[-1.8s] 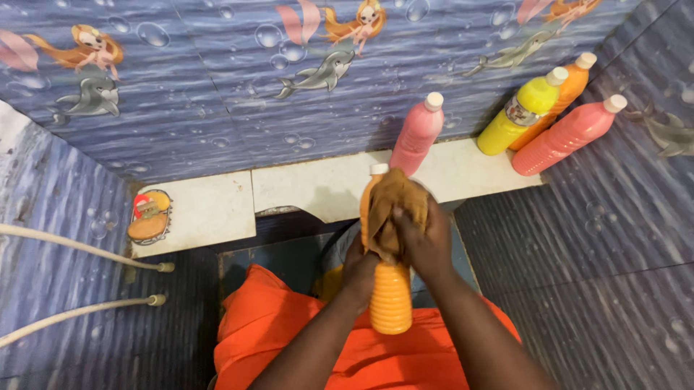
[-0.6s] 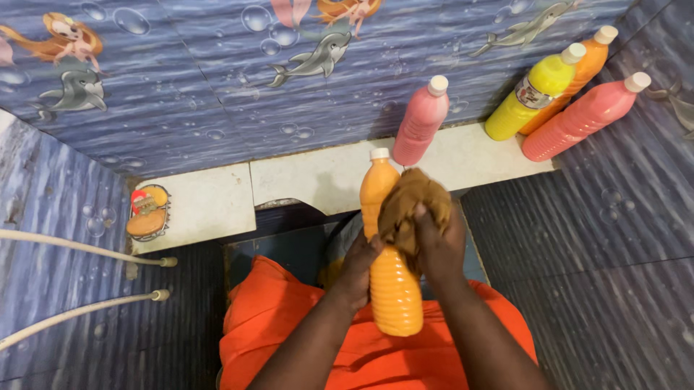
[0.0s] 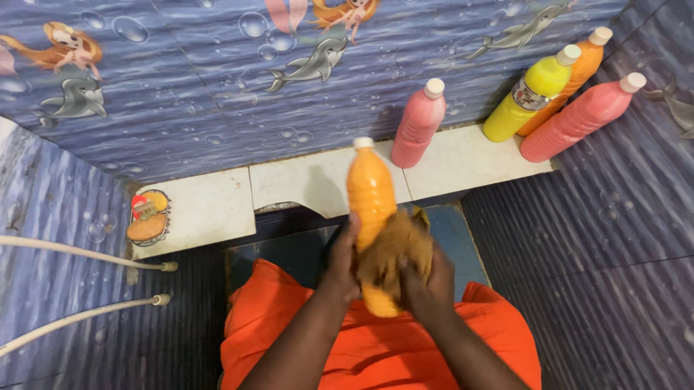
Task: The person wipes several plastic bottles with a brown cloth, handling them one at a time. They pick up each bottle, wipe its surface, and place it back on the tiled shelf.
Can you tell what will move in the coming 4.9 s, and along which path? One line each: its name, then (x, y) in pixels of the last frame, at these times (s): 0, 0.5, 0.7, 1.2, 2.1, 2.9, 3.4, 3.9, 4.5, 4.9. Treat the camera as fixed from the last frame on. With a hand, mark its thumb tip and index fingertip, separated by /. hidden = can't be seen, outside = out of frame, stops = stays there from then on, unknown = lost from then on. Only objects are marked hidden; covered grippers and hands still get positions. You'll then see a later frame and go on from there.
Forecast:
orange plastic bottle: (374, 225) (361, 221) (379, 228) (354, 202) (350, 217) (366, 239) (359, 223) (377, 274) (358, 223) (375, 253)
brown cloth: (395, 255) (403, 286) (401, 254) (399, 279) (400, 283) (421, 264) (426, 258) (428, 265) (413, 273) (436, 250)
left hand: (353, 216)/(384, 212) (328, 205)/(374, 202) (348, 223)/(387, 217) (331, 200)/(361, 190) (363, 233)/(351, 210) (376, 261)/(373, 222) (368, 227)/(351, 205) (355, 275)/(380, 225) (374, 231)/(373, 216) (364, 263)/(373, 213)
right hand: (404, 256)/(404, 230) (411, 287)/(410, 256) (410, 258)/(415, 228) (403, 287)/(410, 254) (401, 294)/(425, 253) (385, 292)/(393, 256) (383, 295)/(399, 259) (426, 279)/(396, 248) (387, 300)/(406, 250) (447, 250)/(406, 233)

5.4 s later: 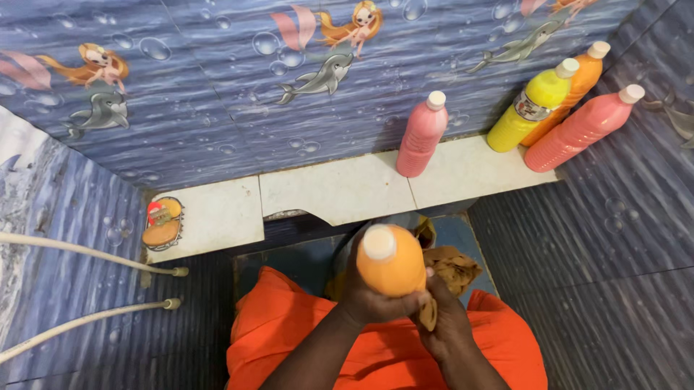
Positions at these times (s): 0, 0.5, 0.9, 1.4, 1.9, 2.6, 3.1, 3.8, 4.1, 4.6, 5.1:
orange plastic bottle: (390, 265) (396, 265) (407, 316) (395, 292) (408, 298) (385, 280) (361, 284) (401, 272) (401, 272) (395, 256) (383, 234)
brown cloth: (447, 276) (461, 252) (466, 240) (469, 240) (485, 243) (427, 258) (404, 270) (512, 231) (472, 245) (443, 263) (409, 321)
left hand: (424, 298)/(401, 236) (412, 289)/(411, 238) (400, 333)/(436, 307) (411, 315)/(406, 256) (423, 333)/(431, 277) (383, 293)/(386, 253) (376, 285)/(378, 252) (415, 294)/(398, 244) (422, 295)/(410, 243) (388, 252)/(393, 224) (373, 234)/(380, 214)
right hand: (432, 271)/(417, 270) (465, 309)/(447, 239) (462, 264)/(445, 213) (442, 249)/(453, 220) (477, 260)/(475, 234) (417, 280)/(417, 253) (414, 293)/(403, 249) (509, 242)/(505, 215) (443, 262)/(458, 242) (416, 270)/(425, 249) (384, 329)/(399, 296)

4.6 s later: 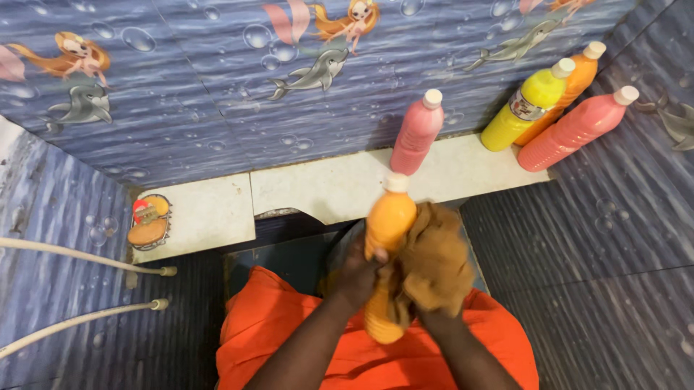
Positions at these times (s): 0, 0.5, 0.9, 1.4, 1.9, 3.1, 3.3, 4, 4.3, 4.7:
orange plastic bottle: (388, 255) (374, 235) (385, 275) (352, 226) (350, 217) (395, 293) (387, 276) (419, 254) (476, 196) (537, 126)
brown cloth: (436, 262) (402, 319) (413, 215) (397, 298) (401, 293) (402, 209) (391, 213) (362, 226) (390, 242) (421, 261)
left hand: (382, 250)/(387, 223) (367, 233)/(374, 213) (385, 232)/(388, 219) (317, 218)/(367, 211) (330, 224)/(362, 203) (389, 297)/(400, 246) (392, 285)/(369, 221) (373, 225)/(370, 223) (389, 229)/(385, 226) (421, 242)/(418, 245)
right hand: (410, 268)/(418, 248) (377, 328)/(392, 295) (393, 246)/(397, 215) (364, 308)/(363, 267) (385, 303)/(394, 259) (430, 268)/(395, 252) (384, 319)/(400, 259) (396, 279)/(420, 241) (451, 225)/(473, 199) (507, 153)/(541, 136)

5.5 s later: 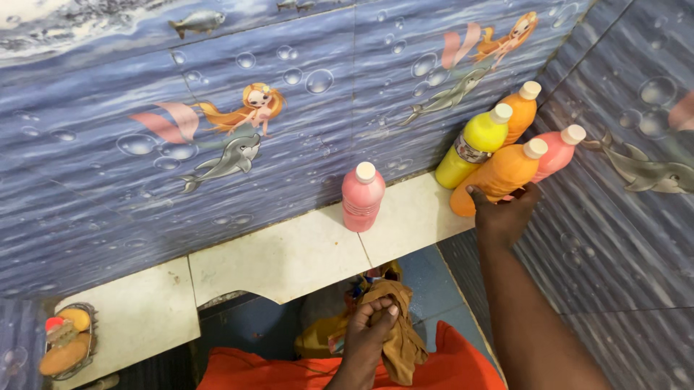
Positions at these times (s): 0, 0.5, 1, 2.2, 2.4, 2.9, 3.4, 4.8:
pink plastic bottle: (362, 198) (362, 198) (362, 198) (362, 198) (362, 198) (366, 198) (329, 339) (338, 385)
brown cloth: (395, 325) (394, 326) (392, 327) (412, 322) (434, 329) (443, 345) (428, 315) (396, 336)
left hand: (394, 306)/(394, 304) (391, 307)/(391, 304) (389, 308)/(389, 303) (393, 302)/(387, 290) (391, 229)/(351, 192) (389, 214)/(355, 185) (299, 302)/(337, 295) outside/(331, 324)
right hand: (468, 189)/(514, 182) (471, 192)/(505, 184) (475, 191)/(512, 182) (429, 325)/(420, 294) (461, 326)/(435, 298) (453, 321)/(440, 291) (437, 329)/(447, 279) (401, 350)/(387, 304)

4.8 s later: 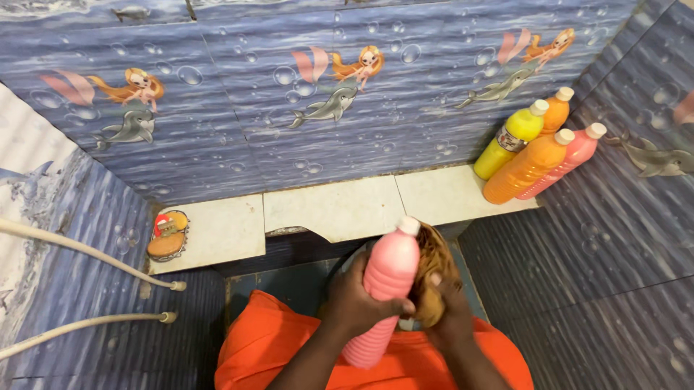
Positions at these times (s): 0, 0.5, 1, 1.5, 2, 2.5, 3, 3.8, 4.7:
pink plastic bottle: (385, 290) (380, 314) (374, 286) (363, 272) (362, 272) (391, 300) (375, 272) (349, 249) (388, 304)
brown cloth: (432, 271) (391, 250) (377, 292) (384, 345) (376, 282) (400, 236) (391, 320) (395, 289) (423, 284)
left hand: (407, 305)/(380, 255) (357, 258)/(389, 254) (347, 252)/(380, 250) (340, 250)/(374, 248) (328, 240)/(373, 239) (363, 254)/(397, 249) (360, 262)/(373, 249) (343, 262)/(358, 236) (409, 342)/(392, 273)
right hand: (436, 277)/(426, 249) (383, 273)/(397, 235) (379, 312)/(385, 287) (396, 345)/(395, 307) (377, 310)/(383, 268) (398, 262)/(421, 223) (390, 343)/(407, 311) (385, 311)/(402, 269) (435, 287)/(415, 274)

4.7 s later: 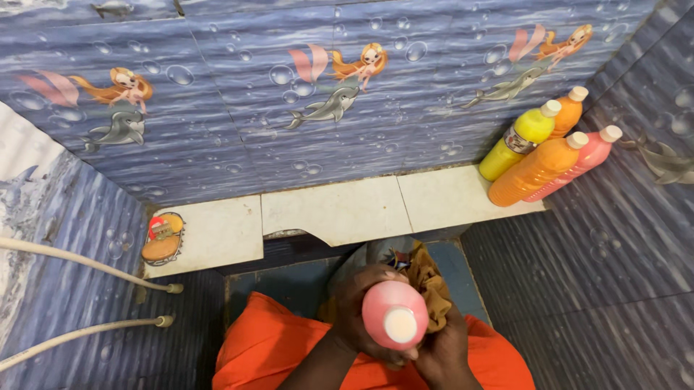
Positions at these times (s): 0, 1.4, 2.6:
pink plastic bottle: (393, 312) (483, 184) (481, 177)
brown cloth: (428, 287) (340, 206) (340, 206)
left hand: (415, 353)/(397, 278) (368, 232)/(368, 222) (389, 266)/(389, 270)
right hand: (441, 291)/(420, 277) (464, 191)/(500, 174) (461, 199)/(484, 200)

